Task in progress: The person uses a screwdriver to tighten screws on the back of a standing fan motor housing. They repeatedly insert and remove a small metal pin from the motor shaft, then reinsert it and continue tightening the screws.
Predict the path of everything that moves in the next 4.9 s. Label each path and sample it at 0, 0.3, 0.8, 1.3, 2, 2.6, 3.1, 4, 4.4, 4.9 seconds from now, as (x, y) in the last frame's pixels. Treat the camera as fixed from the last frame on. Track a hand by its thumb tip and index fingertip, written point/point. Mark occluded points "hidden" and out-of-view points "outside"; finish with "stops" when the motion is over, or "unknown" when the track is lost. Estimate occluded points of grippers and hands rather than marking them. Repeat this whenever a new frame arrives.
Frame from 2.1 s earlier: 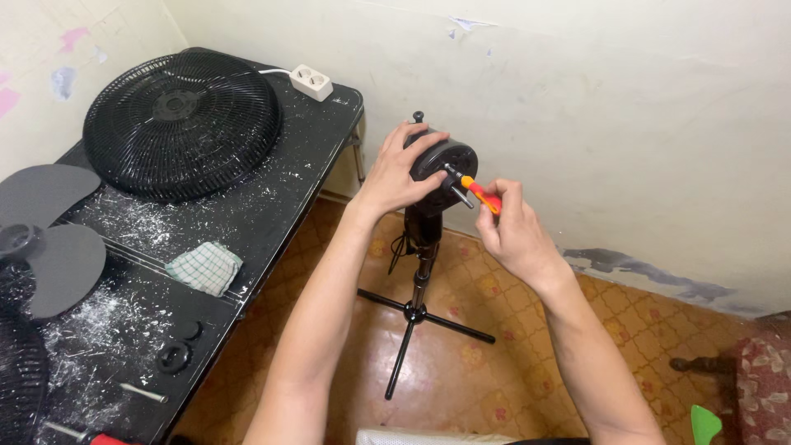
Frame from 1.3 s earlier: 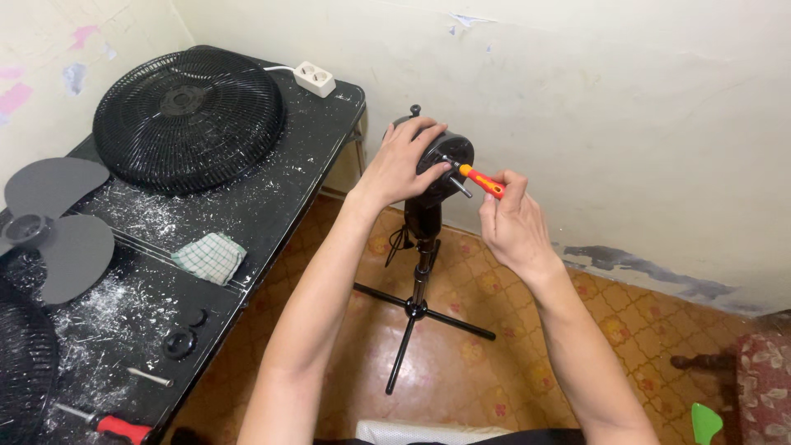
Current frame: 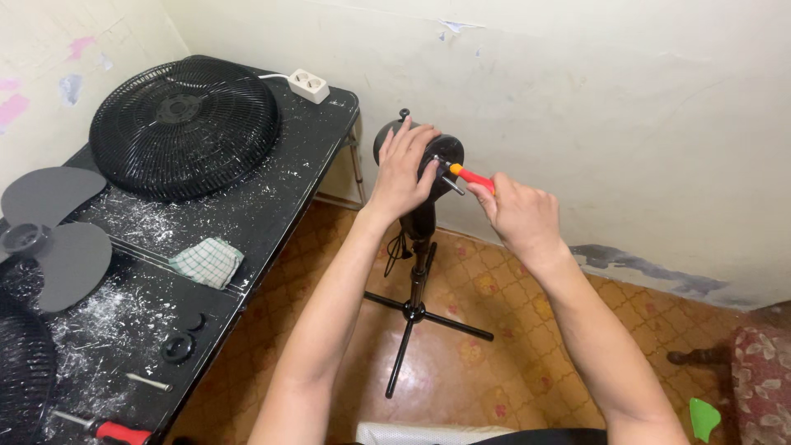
small red and yellow screwdriver: (468, 176) (468, 178) (470, 172) (474, 173) (467, 174) (466, 179) (454, 179) (467, 183) (452, 178) (454, 181)
right hand: (475, 193)/(498, 195) (486, 196)/(475, 180) (473, 187)/(490, 182) (476, 185)/(491, 180) (484, 194)/(477, 181) (465, 192)/(480, 188) (452, 193)/(468, 189) (462, 184)/(474, 189) (470, 194)/(465, 190) (456, 178)/(465, 189)

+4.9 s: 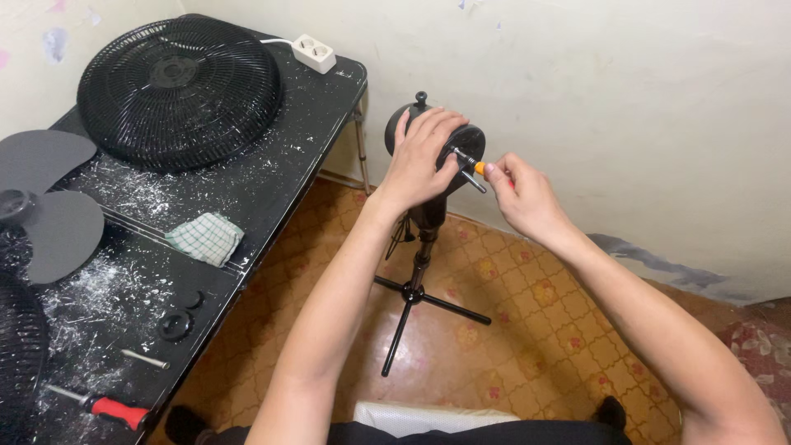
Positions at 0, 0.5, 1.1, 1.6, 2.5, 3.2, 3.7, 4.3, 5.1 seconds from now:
small red and yellow screwdriver: (484, 169) (480, 166) (490, 164) (489, 173) (493, 160) (499, 157) (497, 160) stops
black standing fan motor on its stand: (429, 213) (424, 212) (426, 210) (428, 208) (434, 209) (443, 206) (452, 206) (455, 204) (441, 205)
left hand: (453, 157)/(462, 122) (457, 160)/(468, 130) (455, 153)/(454, 145) (450, 153)/(458, 116) (452, 155)/(461, 141) (456, 149)/(462, 140) (458, 150)/(464, 140) (455, 151)/(461, 139) (443, 161)/(431, 113)
right hand: (488, 167)/(495, 178) (490, 183)/(484, 173) (516, 187)/(510, 170) (494, 198)/(513, 177) (512, 184)/(510, 165) (503, 167)/(527, 170) (506, 184)/(527, 178) (524, 191)/(520, 179) (514, 189)/(522, 166)

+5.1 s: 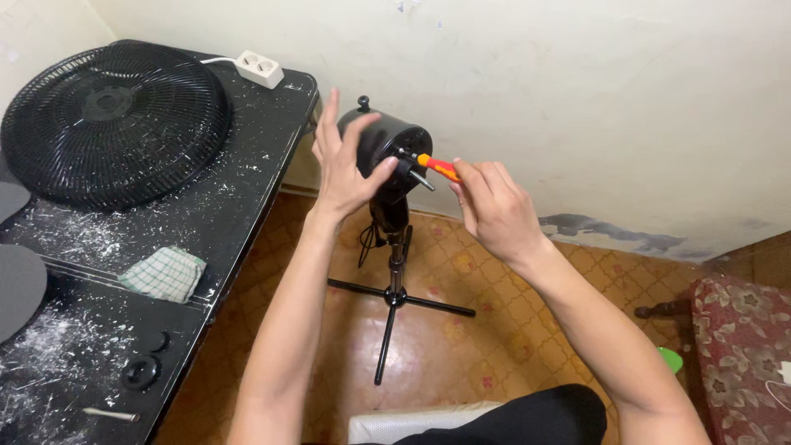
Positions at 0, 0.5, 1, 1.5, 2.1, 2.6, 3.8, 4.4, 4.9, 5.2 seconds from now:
small red and yellow screwdriver: (436, 166) (432, 166) (448, 163) (448, 176) (450, 174) (447, 182) (448, 179) (446, 172) (456, 173) (453, 177)
black standing fan motor on its stand: (389, 210) (388, 205) (386, 199) (388, 227) (383, 228) (386, 231) (385, 232) (384, 230) stops
left hand: (390, 166)/(369, 120) (409, 193)/(332, 156) (419, 189)/(328, 171) (345, 199)/(289, 167) (397, 185)/(382, 136) (392, 186)/(383, 138) (391, 185)/(381, 137) (393, 184)/(384, 133) (443, 184)/(442, 165) (442, 188)/(441, 169)
right hand: (455, 186)/(457, 163) (449, 190)/(445, 171) (464, 177)/(452, 161) (455, 189)/(451, 171) (467, 184)/(471, 169) (472, 200)/(470, 151) (456, 191)/(451, 164) (460, 173)/(459, 144) (476, 188)/(498, 134) (481, 192)/(477, 174)

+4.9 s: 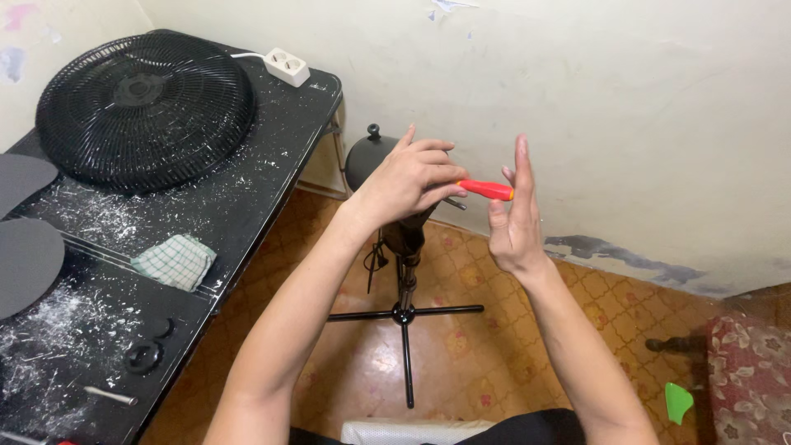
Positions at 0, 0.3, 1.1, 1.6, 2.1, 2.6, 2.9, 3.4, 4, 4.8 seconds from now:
small red and yellow screwdriver: (478, 188) (474, 191) (468, 191) (474, 196) (467, 194) (470, 194) (469, 192) (461, 193) (468, 193) (447, 183)
left hand: (463, 197)/(464, 178) (462, 201)/(462, 181) (459, 200)/(460, 184) (460, 205)/(457, 183) (439, 200)/(427, 138) (432, 194)/(412, 160) (433, 210)/(453, 202) (438, 193)/(454, 180) (444, 192)/(456, 178) (395, 140)/(377, 110)
right hand: (499, 204)/(525, 153) (502, 208)/(499, 190) (495, 208)/(489, 191) (484, 215)/(498, 186) (485, 216)/(487, 190) (478, 208)/(515, 216) (477, 205)/(515, 213) (484, 219)/(476, 194) (479, 216)/(486, 190) (477, 203)/(456, 174)

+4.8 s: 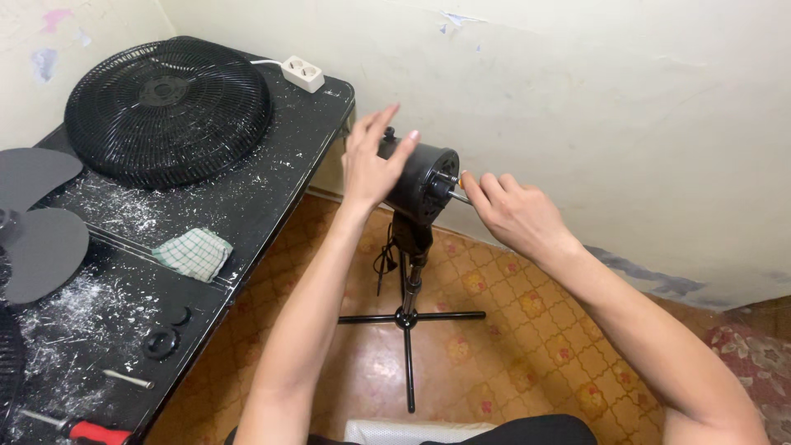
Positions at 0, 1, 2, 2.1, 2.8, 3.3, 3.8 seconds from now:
small red and yellow screwdriver: (462, 180) (484, 180) (353, 182) (343, 188) (197, 247) (154, 269) (173, 284)
black standing fan motor on its stand: (412, 235) (416, 236) (412, 245) (411, 245) (412, 215) (407, 206) (411, 204)
left hand: (413, 139)/(395, 111) (429, 149)/(419, 120) (357, 182)/(344, 156) (348, 187)/(334, 162) (198, 239)/(182, 231) (150, 258)/(136, 253) (170, 275)/(145, 255)
right hand: (490, 200)/(471, 171) (484, 188)/(484, 176) (469, 203)/(472, 175) (429, 228)/(433, 191) (407, 196)/(418, 182) (402, 203)/(415, 174) (403, 217)/(412, 205)

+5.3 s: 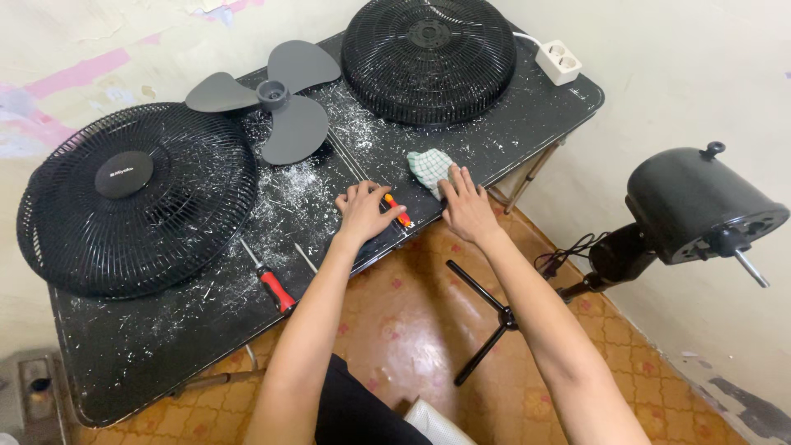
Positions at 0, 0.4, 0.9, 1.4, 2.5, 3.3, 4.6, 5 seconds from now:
black standing fan motor on its stand: (620, 255) (620, 255) (620, 255) (620, 255) (620, 255) (611, 273) stops
large red and black screwdriver: (268, 277) (268, 277) (268, 277) (260, 291) outside outside outside outside
left hand: (402, 211)/(388, 191) (390, 194)/(376, 175) (261, 233)/(243, 243) (263, 267)/(256, 282) (735, 278)/(740, 240) (722, 251)/(753, 218) (718, 251)/(748, 215) (717, 250)/(755, 219)
right hand: (449, 210)/(444, 182) (455, 214)/(447, 176) (467, 249)/(458, 211) (483, 271)/(475, 232) outside outside (788, 364)/outside outside

